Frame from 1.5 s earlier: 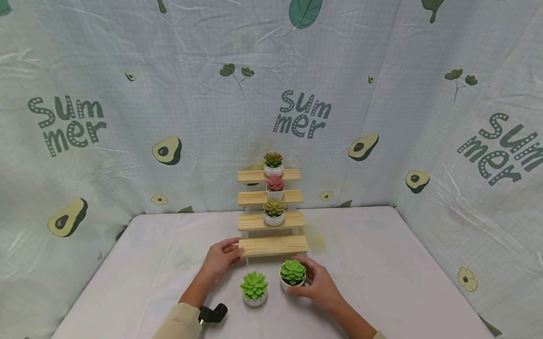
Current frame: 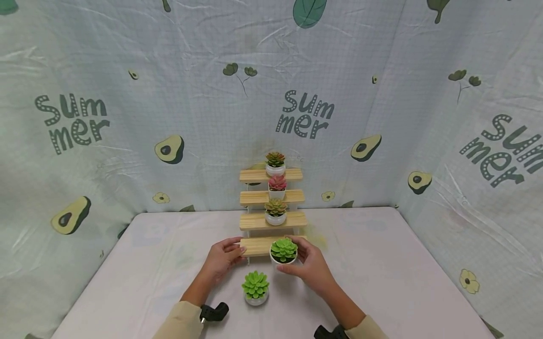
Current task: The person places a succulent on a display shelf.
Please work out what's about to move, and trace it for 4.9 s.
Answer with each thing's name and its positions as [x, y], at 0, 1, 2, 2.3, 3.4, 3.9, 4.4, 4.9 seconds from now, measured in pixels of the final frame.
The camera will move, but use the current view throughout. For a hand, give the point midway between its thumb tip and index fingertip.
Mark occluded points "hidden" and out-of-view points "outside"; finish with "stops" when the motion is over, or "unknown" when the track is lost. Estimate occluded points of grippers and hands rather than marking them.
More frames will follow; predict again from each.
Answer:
green succulent in smooth white pot: [284, 252] [268, 239] [259, 235] stops
right hand: [277, 250] [262, 236] [254, 232] [251, 233] [252, 233] [258, 238] [260, 264] [255, 282]

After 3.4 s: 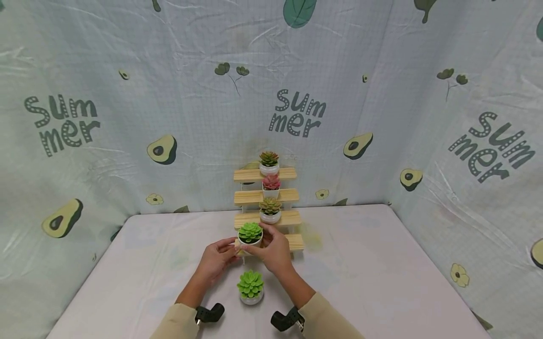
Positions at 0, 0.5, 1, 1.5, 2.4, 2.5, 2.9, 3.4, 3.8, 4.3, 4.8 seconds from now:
bright green succulent in shallow textured pot: [250, 287] [250, 287] [250, 287] [250, 287] [250, 285] [251, 286] [253, 284] [258, 280] [267, 272] [276, 257] [282, 245]
right hand: [247, 232] [253, 238] [255, 263] [250, 281] [247, 288] [247, 288] [249, 286] [255, 283] [263, 274] [272, 260] [278, 248]

